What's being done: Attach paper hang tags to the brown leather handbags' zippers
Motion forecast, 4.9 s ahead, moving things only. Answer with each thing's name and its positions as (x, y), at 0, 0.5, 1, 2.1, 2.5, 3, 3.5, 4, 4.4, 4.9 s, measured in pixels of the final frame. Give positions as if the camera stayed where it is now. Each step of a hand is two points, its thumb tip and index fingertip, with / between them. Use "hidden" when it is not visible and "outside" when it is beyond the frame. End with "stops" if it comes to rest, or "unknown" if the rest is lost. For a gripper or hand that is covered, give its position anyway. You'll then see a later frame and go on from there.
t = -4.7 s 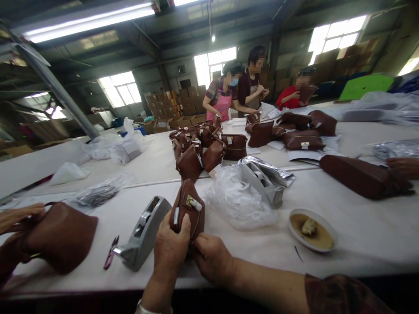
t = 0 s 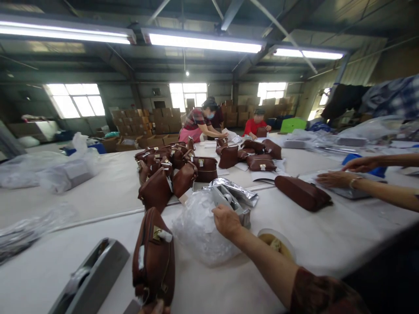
small white paper slip: hidden (207, 221) (190, 273) (159, 313) outside outside outside outside outside outside
right hand: (215, 215)/(213, 219) (212, 223)/(210, 225) (197, 272)/(198, 277) (160, 312)/outside (167, 307)/(164, 306) (154, 312)/outside (163, 307)/outside (159, 308)/outside (160, 304)/outside (159, 306)/outside

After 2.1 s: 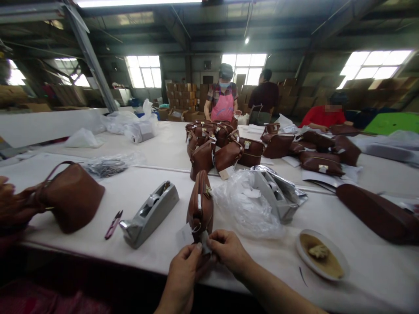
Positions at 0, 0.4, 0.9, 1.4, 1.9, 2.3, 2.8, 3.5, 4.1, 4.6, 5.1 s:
left hand: (204, 243)/(205, 249) (206, 246)/(205, 249) (202, 247)/(202, 240) (201, 241)/(202, 239) (201, 239)/(203, 240) (200, 237)/(202, 238) (204, 239)/(201, 241) (200, 249)/(205, 236) (200, 240)/(202, 252) (201, 237)/(201, 240) (202, 239)/(205, 241)
right hand: (207, 241)/(209, 246) (210, 241)/(207, 239) (201, 239)/(201, 244) (208, 240)/(205, 245) (206, 239)/(205, 245) (206, 237)/(203, 243) (205, 238)/(203, 243) (202, 238)/(201, 248) (200, 236)/(201, 248) (202, 241)/(199, 250) (202, 238)/(201, 246)

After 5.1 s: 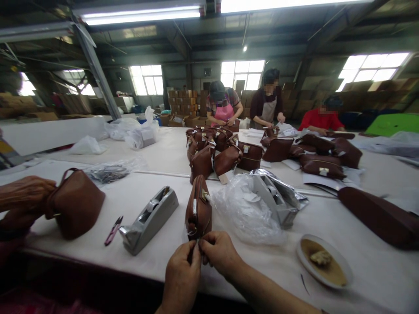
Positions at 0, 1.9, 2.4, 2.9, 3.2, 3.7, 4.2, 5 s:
right hand: (201, 243)/(199, 252) (298, 198)/(300, 205) (301, 207)/(300, 212) (302, 217)/(299, 222) (277, 229)/(274, 234) (199, 244)/(200, 254) (198, 242)/(201, 249) (202, 246)/(197, 253)

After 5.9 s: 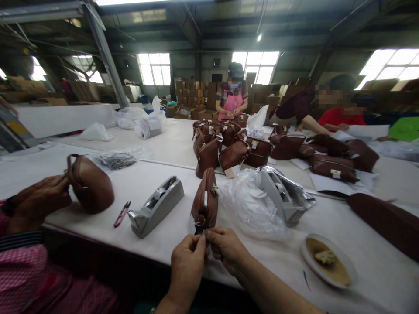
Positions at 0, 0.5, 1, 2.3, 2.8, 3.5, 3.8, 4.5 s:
left hand: (208, 235)/(207, 245) (199, 234)/(200, 242) (207, 237)/(208, 240) (206, 237)/(204, 243) (207, 237)/(205, 242) (205, 237)/(205, 243) (206, 238)/(206, 243) (212, 254)/(214, 246)
right hand: (206, 233)/(207, 240) (203, 232)/(206, 238) (203, 233)/(206, 238) (208, 235)/(206, 240) (205, 234)/(208, 239) (202, 233)/(207, 240) (202, 234)/(208, 239) (213, 231)/(211, 228)

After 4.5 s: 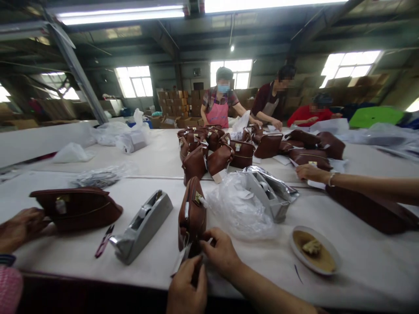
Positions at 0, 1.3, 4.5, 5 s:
left hand: (202, 267)/(205, 258) (194, 252)/(193, 251) unknown
right hand: (203, 242)/(201, 239) (202, 243)/(197, 241) (245, 202)/(241, 202) (247, 202)/(244, 204)

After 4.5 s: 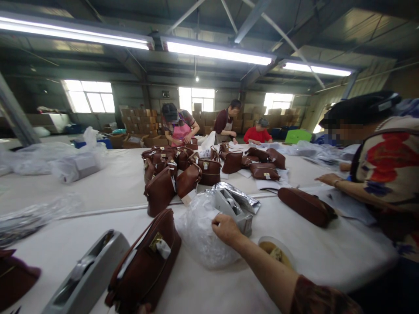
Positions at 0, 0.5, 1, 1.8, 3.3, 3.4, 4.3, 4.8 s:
small white paper slip: hidden (213, 223) (191, 259) outside outside outside outside outside
right hand: (215, 225)/(212, 226) (218, 225)/(214, 228) (200, 255)/(199, 258) outside outside (157, 313)/outside outside outside

